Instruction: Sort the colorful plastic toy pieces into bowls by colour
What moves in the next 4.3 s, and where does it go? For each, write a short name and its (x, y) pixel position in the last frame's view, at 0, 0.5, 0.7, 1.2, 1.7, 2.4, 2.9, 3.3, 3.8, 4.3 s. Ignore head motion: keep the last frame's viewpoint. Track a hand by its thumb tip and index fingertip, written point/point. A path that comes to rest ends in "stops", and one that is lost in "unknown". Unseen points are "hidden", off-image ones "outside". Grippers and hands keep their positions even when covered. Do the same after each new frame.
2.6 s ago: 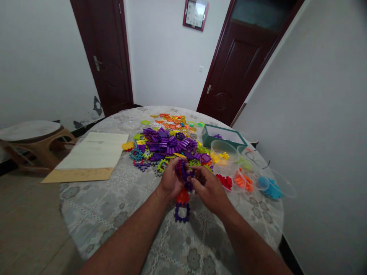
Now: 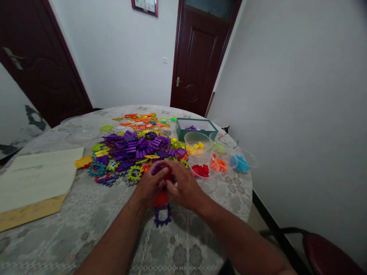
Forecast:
red square window piece: (167, 173) (196, 162) (192, 170) hidden hidden hidden hidden hidden hidden hidden
red square window piece: (188, 189) (188, 189) (188, 189) (188, 189) (188, 189) (188, 189) (188, 189) (188, 188) (163, 195) hidden
purple square window piece: (158, 168) (155, 173) (155, 176) (169, 175) (173, 176) (193, 164) (192, 126) hidden hidden hidden
dark purple square frame piece: (163, 215) (163, 215) (163, 215) (163, 215) (163, 215) (163, 215) (163, 215) (163, 215) (160, 209) (156, 200)
left hand: (170, 169)/(168, 163) (153, 162)/(165, 162) (158, 164)/(164, 162) (168, 166)/(168, 169) (169, 165)/(167, 169) (157, 163)/(157, 168) (155, 163)/(156, 167) (161, 170)/(159, 165) (165, 212)/(161, 182) (163, 204)/(157, 180)
right hand: (170, 181)/(162, 161) (202, 161)/(196, 148) (196, 163)/(190, 153) (176, 177)/(170, 169) (179, 172)/(176, 169) (201, 160)/(197, 158) (200, 132)/(197, 126) (192, 204)/(184, 190) (172, 198)/(159, 185) (162, 172)/(166, 160)

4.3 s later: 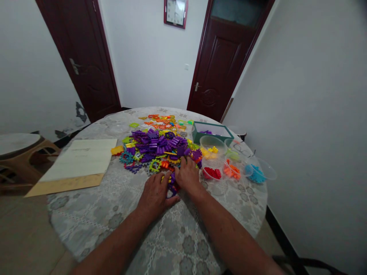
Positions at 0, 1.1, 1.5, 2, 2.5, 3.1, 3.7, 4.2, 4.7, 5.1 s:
red square window piece: hidden hidden hidden hidden hidden hidden hidden (179, 181) (184, 171) (184, 175)
orange square piece: hidden (184, 193) (183, 193) (179, 190) hidden hidden (185, 174) (179, 170) (175, 161) (176, 165)
lime green toothed piece: hidden (180, 184) (183, 182) (179, 183) (181, 181) (187, 179) (183, 181) (171, 173) (167, 163) (166, 167)
left hand: (176, 196)/(173, 174) (179, 201)/(173, 173) (180, 203)/(175, 174) (178, 196)/(177, 179) (176, 186)/(179, 173) (185, 188)/(188, 174) (178, 183)/(185, 171) (178, 174)/(174, 166) (177, 164)/(171, 156) (176, 168)/(172, 159)
right hand: (177, 168)/(181, 158) (190, 188)/(180, 176) (191, 196)/(188, 186) (186, 192)/(183, 182) (183, 190)/(183, 184) (189, 191)/(184, 181) (185, 194)/(181, 177) (187, 191)/(181, 176) (193, 182)/(191, 167) (192, 182)/(188, 175)

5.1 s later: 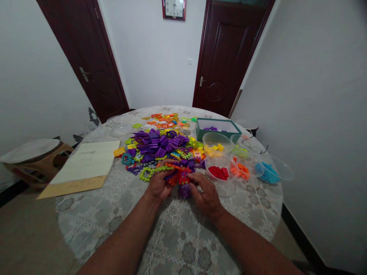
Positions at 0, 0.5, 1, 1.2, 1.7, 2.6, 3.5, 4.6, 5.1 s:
red square window piece: (183, 177) (218, 160) hidden hidden hidden hidden hidden hidden hidden
orange square piece: (173, 180) (172, 180) (174, 182) (174, 183) (176, 185) hidden hidden hidden (176, 190)
orange square piece: (174, 167) (176, 166) (182, 173) (187, 175) (213, 167) (248, 154) hidden hidden hidden
lime green toothed piece: (164, 169) (164, 168) (171, 172) (175, 175) (173, 170) (175, 172) (177, 175) (245, 136) hidden
purple ridged piece: hidden hidden hidden hidden hidden (180, 176) (180, 185) (184, 172) (187, 173)
left hand: (175, 170)/(171, 160) (177, 170)/(173, 161) (184, 175)/(182, 168) (188, 179)/(185, 171) (184, 174)/(181, 166) (186, 173)/(184, 166) (189, 177)/(188, 169) (187, 175)/(186, 166) (187, 177)/(188, 164)
right hand: (192, 185)/(187, 177) (223, 173)/(218, 166) (196, 184)/(192, 174) (195, 182)/(191, 176) (221, 173)/(221, 167) (255, 160)/(254, 157) (204, 179)/(199, 170) (248, 140)/(246, 137) (190, 178)/(183, 170)

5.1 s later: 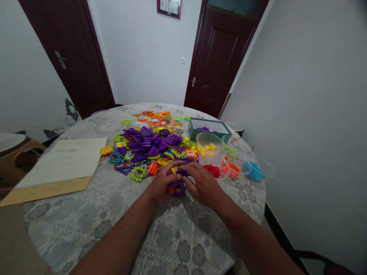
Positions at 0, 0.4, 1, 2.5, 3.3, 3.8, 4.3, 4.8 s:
dark purple square frame piece: hidden hidden hidden (170, 173) (171, 175) (171, 173) (180, 172) (182, 178)
orange square piece: (171, 189) (171, 187) (171, 178) (177, 176) (177, 178) (181, 179) (238, 159) (236, 158)
purple ridged piece: (182, 172) (188, 166) (210, 173) (210, 126) hidden hidden hidden hidden
left hand: (183, 176)/(183, 163) (181, 172)/(181, 164) (177, 163)/(177, 163) (174, 174)/(173, 161) (172, 174)/(174, 161) (174, 169)/(176, 163) (178, 171)/(179, 164) (182, 171)/(180, 167)
right hand: (185, 177)/(179, 169) (195, 169)/(191, 165) (216, 175)/(213, 169) (215, 130)/(214, 124) (181, 184)/(177, 173) (190, 182)/(186, 180) (243, 160)/(243, 158) (243, 160)/(241, 156)

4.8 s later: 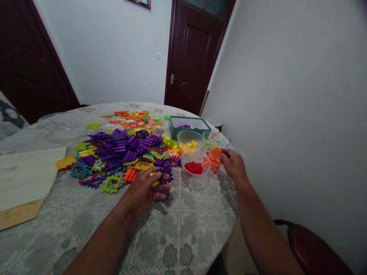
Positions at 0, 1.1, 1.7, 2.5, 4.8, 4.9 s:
dark purple square frame piece: (163, 182) (173, 179) hidden hidden hidden hidden
small yellow ridged piece: (155, 180) (154, 179) (157, 173) (180, 168) hidden hidden
left hand: (163, 174)/(161, 170) (168, 179)/(167, 176) (164, 177)/(161, 162) (166, 177)/(166, 171) (143, 167)/(129, 161) (146, 168)/(132, 162)
right hand: (222, 154)/(220, 150) (178, 179)/(173, 171) (190, 134)/(187, 129) (183, 168)/(180, 168) (155, 191)/(154, 172) (155, 191)/(154, 173)

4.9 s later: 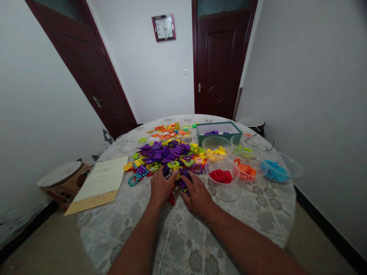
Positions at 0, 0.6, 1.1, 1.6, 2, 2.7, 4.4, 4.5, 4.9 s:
small orange ridged piece: hidden hidden hidden hidden hidden hidden (182, 178) (198, 163) (245, 156)
bunch of multicoloured toy pieces: (175, 175) (178, 174) (180, 175) (180, 172) (179, 172) (168, 173) (179, 181) stops
left hand: (175, 172)/(165, 166) (183, 176)/(169, 165) (186, 177)/(171, 166) (185, 176)/(172, 166) (181, 175)/(171, 165) (165, 167)/(159, 164) (174, 165)/(177, 170) stops
right hand: (184, 193)/(182, 176) (187, 193)/(182, 177) (186, 192)/(182, 179) (186, 191)/(182, 178) (183, 191)/(182, 177) (185, 190)/(180, 179) (190, 183)/(185, 179) (206, 172)/(205, 167) (249, 154)/(250, 151)

